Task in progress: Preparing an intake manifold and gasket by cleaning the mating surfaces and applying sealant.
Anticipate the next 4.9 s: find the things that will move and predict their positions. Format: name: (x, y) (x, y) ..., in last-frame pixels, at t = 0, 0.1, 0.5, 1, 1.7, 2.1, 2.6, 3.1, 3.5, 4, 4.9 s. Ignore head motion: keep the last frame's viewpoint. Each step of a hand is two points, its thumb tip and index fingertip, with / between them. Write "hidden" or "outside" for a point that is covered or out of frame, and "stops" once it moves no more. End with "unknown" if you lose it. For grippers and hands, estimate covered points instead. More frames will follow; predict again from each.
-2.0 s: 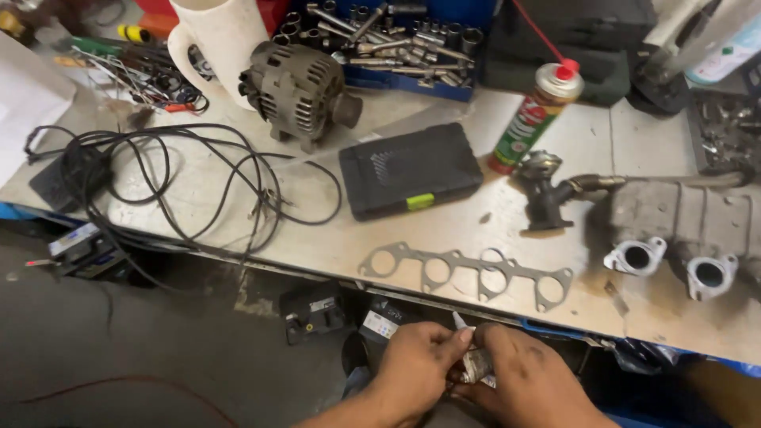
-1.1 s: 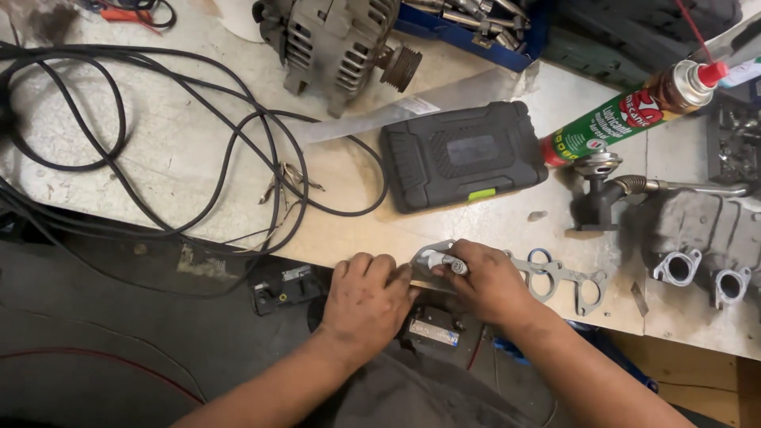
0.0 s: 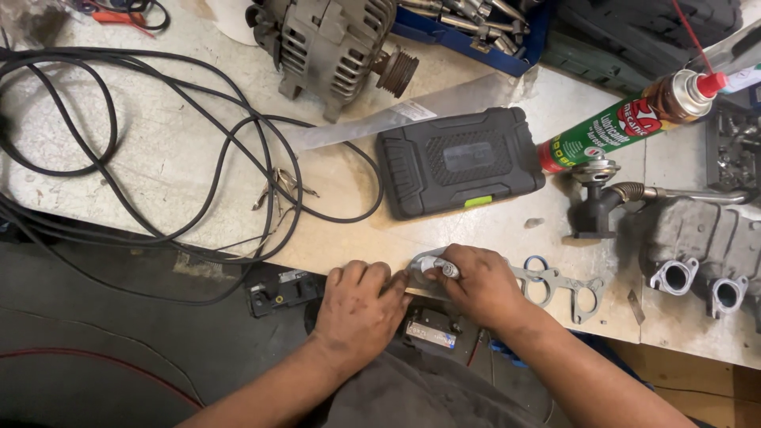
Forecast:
small silver-white sealant tube: (440, 265) (441, 261) (447, 255) (458, 251) (458, 250) (446, 250) (446, 248) (470, 250) (463, 246) (473, 260) (456, 276)
right hand: (432, 271)/(440, 263) (431, 268)/(441, 260) (436, 261)/(448, 259) (443, 257)/(459, 256) (443, 255)/(462, 254) (432, 255)/(454, 254) (431, 254)/(451, 252) (454, 255)/(475, 257) (446, 250)/(468, 252) (456, 264)/(477, 266) (442, 282)/(460, 276)

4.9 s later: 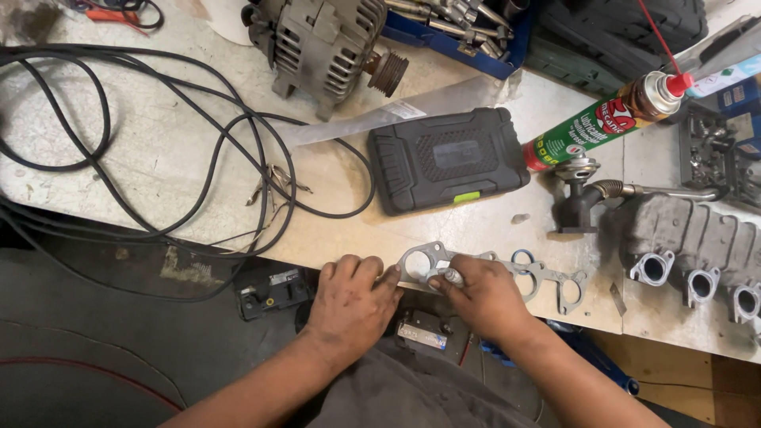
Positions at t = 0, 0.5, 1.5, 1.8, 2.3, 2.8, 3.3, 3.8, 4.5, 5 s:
small silver-white sealant tube: (447, 275) (429, 255) (487, 259) (499, 255) (495, 255) (489, 257) (507, 256) (513, 263) (512, 262) (509, 281)
right hand: (434, 280)/(451, 275) (415, 262)/(435, 259) (472, 260)/(493, 271) (481, 255)/(502, 267) (478, 256)/(500, 267) (474, 257)/(491, 264) (492, 256)/(513, 267) (498, 263)/(517, 274) (496, 263)/(517, 273) (493, 282)/(515, 292)

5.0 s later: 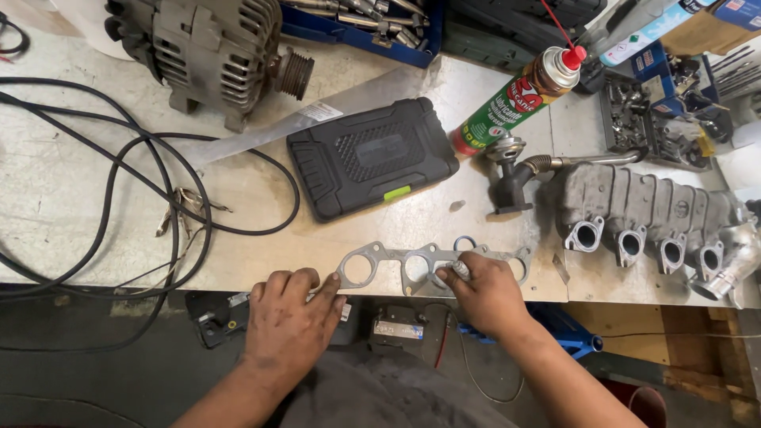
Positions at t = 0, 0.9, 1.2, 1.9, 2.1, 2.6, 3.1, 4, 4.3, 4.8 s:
small silver-white sealant tube: (455, 269) (455, 273) (444, 276) (425, 257) (431, 270) (443, 276) (446, 274) (503, 281) (485, 259) (491, 251)
left hand: (340, 304)/(335, 277) (339, 304)/(336, 277) (339, 305)/(336, 278) (338, 305)/(333, 278) (338, 305)/(334, 278) (338, 304)/(334, 277) (340, 304)/(337, 275) (458, 305)/(453, 265) (465, 298)/(455, 268) (464, 298)/(454, 270)
right hand: (439, 272)/(463, 279) (440, 275)/(460, 279) (428, 279)/(453, 284) (411, 262)/(431, 262) (416, 275)/(441, 276) (427, 278)/(450, 279) (430, 278)/(452, 279) (485, 281)/(501, 284) (471, 262)/(490, 266) (478, 252)/(499, 261)

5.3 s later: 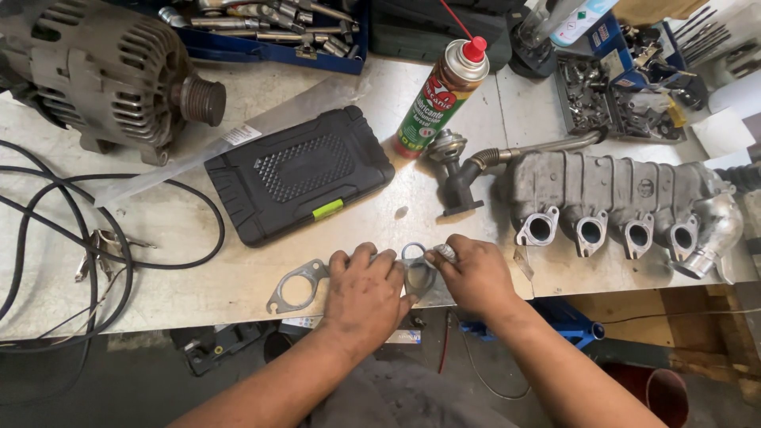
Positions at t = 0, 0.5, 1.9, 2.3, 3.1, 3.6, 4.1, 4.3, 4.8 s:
small silver-white sealant tube: (442, 252) (443, 251) (461, 269) (454, 279) (434, 278) (428, 258) (471, 270) (526, 264) (494, 275)
left hand: (411, 303)/(397, 273) (412, 302)/(396, 273) (412, 299)/(397, 270) (414, 300)/(397, 268) (409, 301)/(396, 269) (402, 298)/(396, 271) (412, 305)/(397, 267) (410, 304)/(398, 263) (414, 301)/(401, 258)
right hand: (426, 256)/(452, 261) (428, 254)/(454, 259) (444, 271)/(468, 278) (439, 281)/(461, 285) (420, 281)/(441, 284) (413, 261)/(434, 264) (452, 272)/(467, 276) (510, 260)/(518, 271) (477, 275)/(499, 284)

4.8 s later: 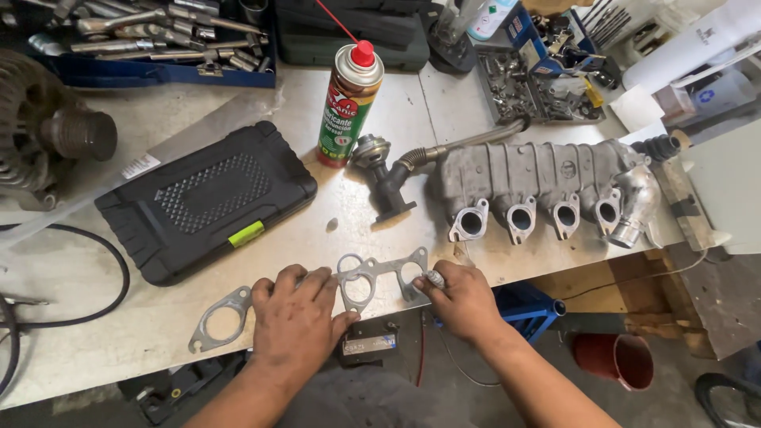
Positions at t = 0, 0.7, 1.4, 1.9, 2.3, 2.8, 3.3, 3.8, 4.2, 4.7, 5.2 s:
small silver-white sealant tube: (433, 278) (420, 257) (432, 252) (425, 255) (444, 254) (438, 257) (446, 269) (443, 282) (429, 285) (430, 284) (441, 283)
right hand: (416, 282)/(439, 287) (406, 263)/(429, 268) (418, 250)/(437, 258) (411, 255)/(434, 265) (429, 254)/(447, 261) (424, 256)/(447, 266) (431, 267)/(452, 276) (428, 281)/(452, 293) (414, 285)/(440, 298) (415, 285)/(442, 296) (425, 284)/(447, 294)

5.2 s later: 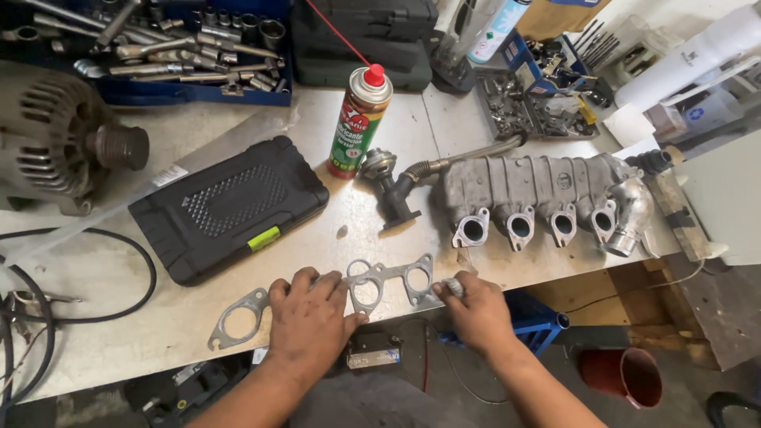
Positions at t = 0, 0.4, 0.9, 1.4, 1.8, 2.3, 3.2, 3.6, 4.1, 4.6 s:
small silver-white sealant tube: (452, 287) (434, 283) (433, 280) (457, 285) (450, 283) (467, 280) (476, 304) (468, 324) (450, 354) (429, 362)
left hand: (360, 321)/(345, 282) (360, 320)/(344, 280) (360, 321)/(345, 282) (361, 321)/(345, 282) (360, 321)/(345, 281) (363, 325)/(344, 285) (420, 301)/(421, 293) (421, 326)/(423, 316) (403, 319)/(407, 356) (385, 325)/(380, 374)
right hand: (436, 287)/(458, 296) (418, 284)/(442, 295) (418, 282)/(443, 294) (441, 283)/(463, 294) (436, 283)/(459, 294) (457, 281)/(472, 278) (464, 307)/(454, 317) (460, 332)/(459, 313) (436, 367)/(450, 325) (410, 376)/(427, 329)

